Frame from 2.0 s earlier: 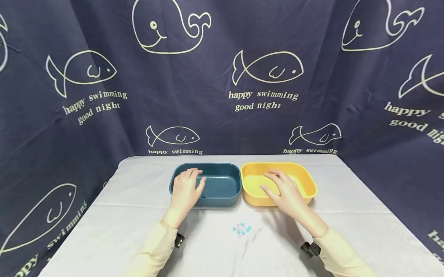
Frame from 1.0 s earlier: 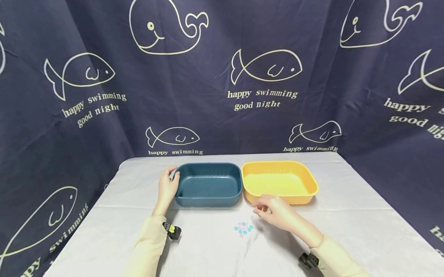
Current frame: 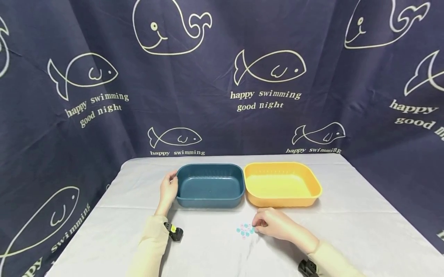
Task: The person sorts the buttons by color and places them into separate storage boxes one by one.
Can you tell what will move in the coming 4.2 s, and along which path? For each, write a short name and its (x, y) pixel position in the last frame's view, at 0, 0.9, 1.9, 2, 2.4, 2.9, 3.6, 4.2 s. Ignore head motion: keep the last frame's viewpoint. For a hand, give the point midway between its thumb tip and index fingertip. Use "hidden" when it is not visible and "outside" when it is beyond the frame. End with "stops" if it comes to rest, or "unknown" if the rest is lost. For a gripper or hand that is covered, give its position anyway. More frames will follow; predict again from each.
light blue button: (254, 229) (254, 229) (255, 228) (255, 227) (251, 220) (244, 213) (237, 195) (235, 187)
right hand: (259, 229) (259, 231) (262, 225) (261, 224) (257, 221) (251, 216) (243, 195) (240, 187)

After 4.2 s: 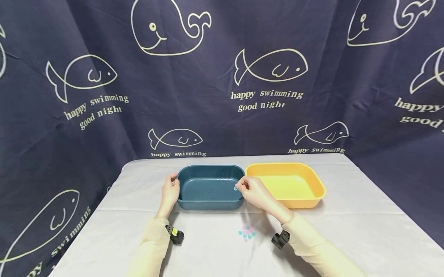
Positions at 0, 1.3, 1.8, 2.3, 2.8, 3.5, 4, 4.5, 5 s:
light blue button: (236, 189) (225, 184) (222, 184) (221, 183) (220, 183) (223, 193) stops
right hand: (242, 189) (232, 184) (229, 183) (228, 182) (224, 184) (225, 185) (226, 188) (230, 192) (234, 198)

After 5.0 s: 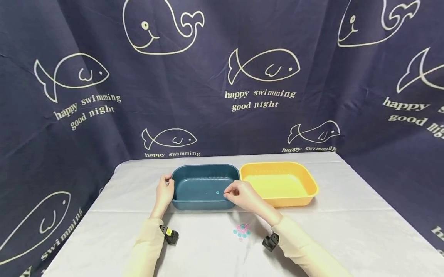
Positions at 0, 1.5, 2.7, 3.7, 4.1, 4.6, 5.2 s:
right hand: (228, 196) (239, 212) (248, 225) (253, 235) (252, 234) (253, 235) (252, 227)

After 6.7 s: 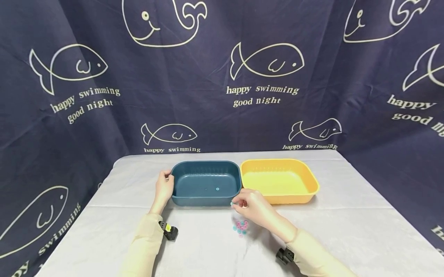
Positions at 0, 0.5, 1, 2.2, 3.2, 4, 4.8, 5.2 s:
light blue button: (232, 204) (228, 199) (223, 195) (216, 188) (213, 184) (212, 183) (212, 189) (212, 189)
right hand: (237, 206) (232, 202) (226, 197) (219, 189) (217, 185) stops

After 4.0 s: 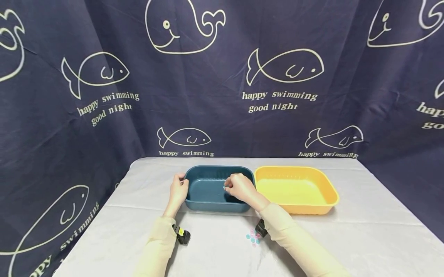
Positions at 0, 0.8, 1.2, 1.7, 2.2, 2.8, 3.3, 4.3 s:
right hand: (229, 189) (228, 188) (230, 188) (237, 191) (242, 197) (249, 203) (254, 209) (261, 220)

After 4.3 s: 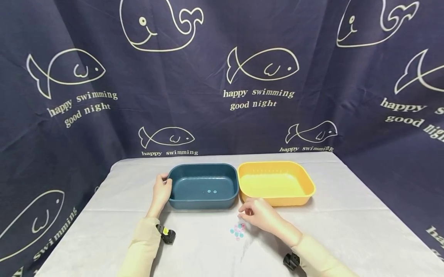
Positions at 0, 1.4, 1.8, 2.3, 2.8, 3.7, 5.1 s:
light blue button: (240, 226) (240, 226) (240, 226) (240, 226) (239, 226) (237, 206) (224, 183)
right hand: (243, 215) (243, 230) (243, 228) (243, 228) (245, 225) (243, 209) (229, 184)

